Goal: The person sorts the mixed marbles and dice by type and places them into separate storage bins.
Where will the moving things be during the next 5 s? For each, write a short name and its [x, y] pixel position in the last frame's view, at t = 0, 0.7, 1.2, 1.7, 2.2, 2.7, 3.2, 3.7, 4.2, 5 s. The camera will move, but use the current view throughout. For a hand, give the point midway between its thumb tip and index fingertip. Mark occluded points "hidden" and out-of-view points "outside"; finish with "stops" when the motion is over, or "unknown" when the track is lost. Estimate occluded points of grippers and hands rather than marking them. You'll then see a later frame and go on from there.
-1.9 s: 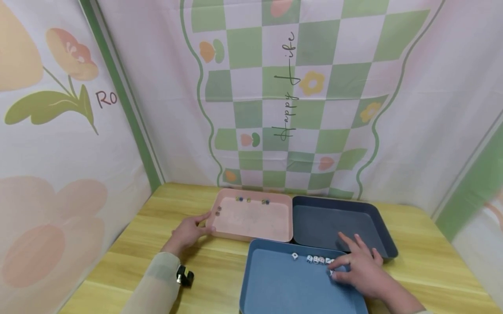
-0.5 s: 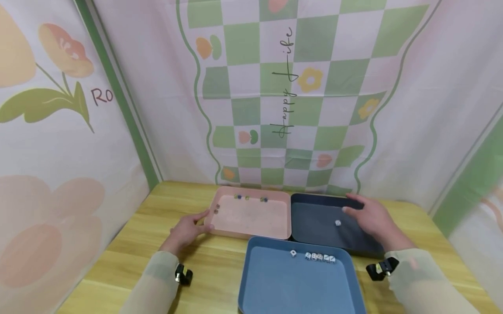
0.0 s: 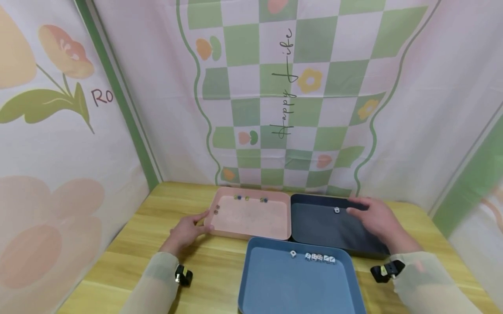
white die: [332, 259] [332, 259] [332, 259] [332, 259] [332, 259] [332, 261] [333, 263] [333, 263] [333, 259] [342, 221]
right hand: [358, 204] [356, 221] [346, 253] [343, 262] [343, 264] [344, 266] [343, 266] [342, 266] [342, 261] [353, 222]

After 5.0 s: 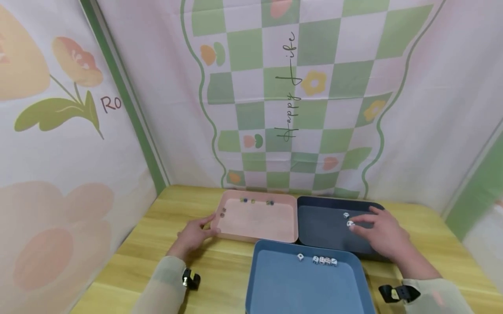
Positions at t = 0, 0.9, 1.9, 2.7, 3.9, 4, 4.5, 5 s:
white die: [350, 224] [347, 213] [336, 210] stops
right hand: [361, 225] [359, 211] [362, 209] [353, 241] [347, 267] stops

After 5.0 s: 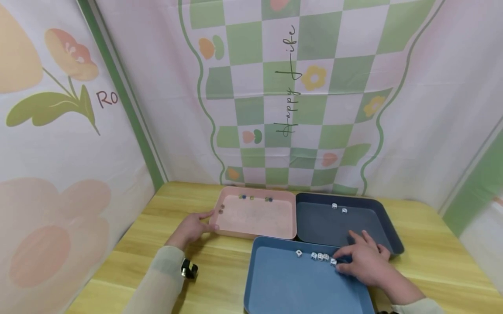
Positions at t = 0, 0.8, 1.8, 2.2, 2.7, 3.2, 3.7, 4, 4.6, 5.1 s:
white die: [333, 260] [334, 263] [340, 246] [348, 223] [347, 215] [334, 211] stops

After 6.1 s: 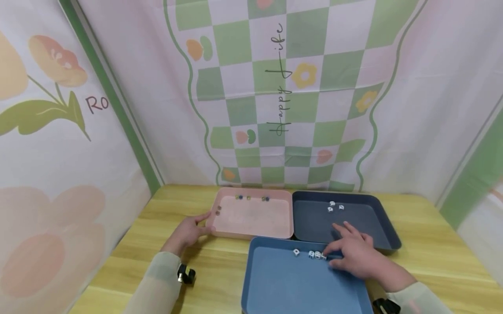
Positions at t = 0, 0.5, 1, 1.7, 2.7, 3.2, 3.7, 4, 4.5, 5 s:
white die: [324, 256] [327, 258] [330, 262] [332, 262] [346, 219] [344, 210] [335, 208] stops
right hand: [336, 261] [337, 263] [340, 266] [342, 264] [353, 218] [353, 208] [354, 203] [355, 202] [355, 204] [344, 216]

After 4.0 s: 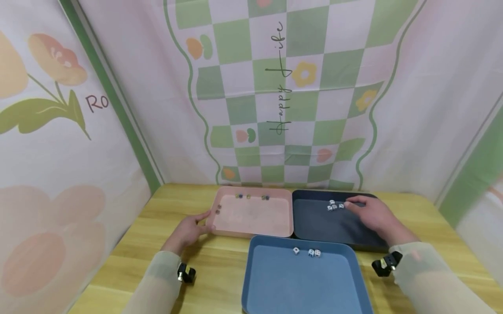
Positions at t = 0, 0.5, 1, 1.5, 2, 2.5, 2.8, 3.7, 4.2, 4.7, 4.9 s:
white die: [317, 253] [317, 253] [317, 253] [317, 253] [317, 253] [317, 254] [321, 258] [323, 260] [324, 261] [329, 235] [336, 222]
right hand: [355, 201] [355, 202] [344, 214] [333, 244] [331, 254] [330, 259] [333, 261] [334, 263] [334, 263] [338, 236] [345, 223]

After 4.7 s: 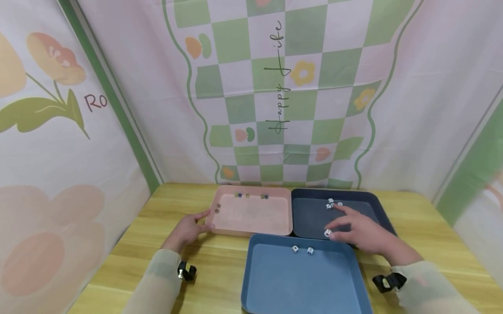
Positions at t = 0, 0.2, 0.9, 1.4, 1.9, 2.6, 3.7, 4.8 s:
white die: [328, 233] [335, 221] [347, 205] [343, 207] stops
white die: [310, 250] [310, 250] [310, 250] [310, 250] [310, 250] [310, 250] [310, 250] [319, 259]
right hand: [337, 234] [344, 222] [356, 203] [361, 197] [362, 198] [353, 201] [326, 244] [329, 261]

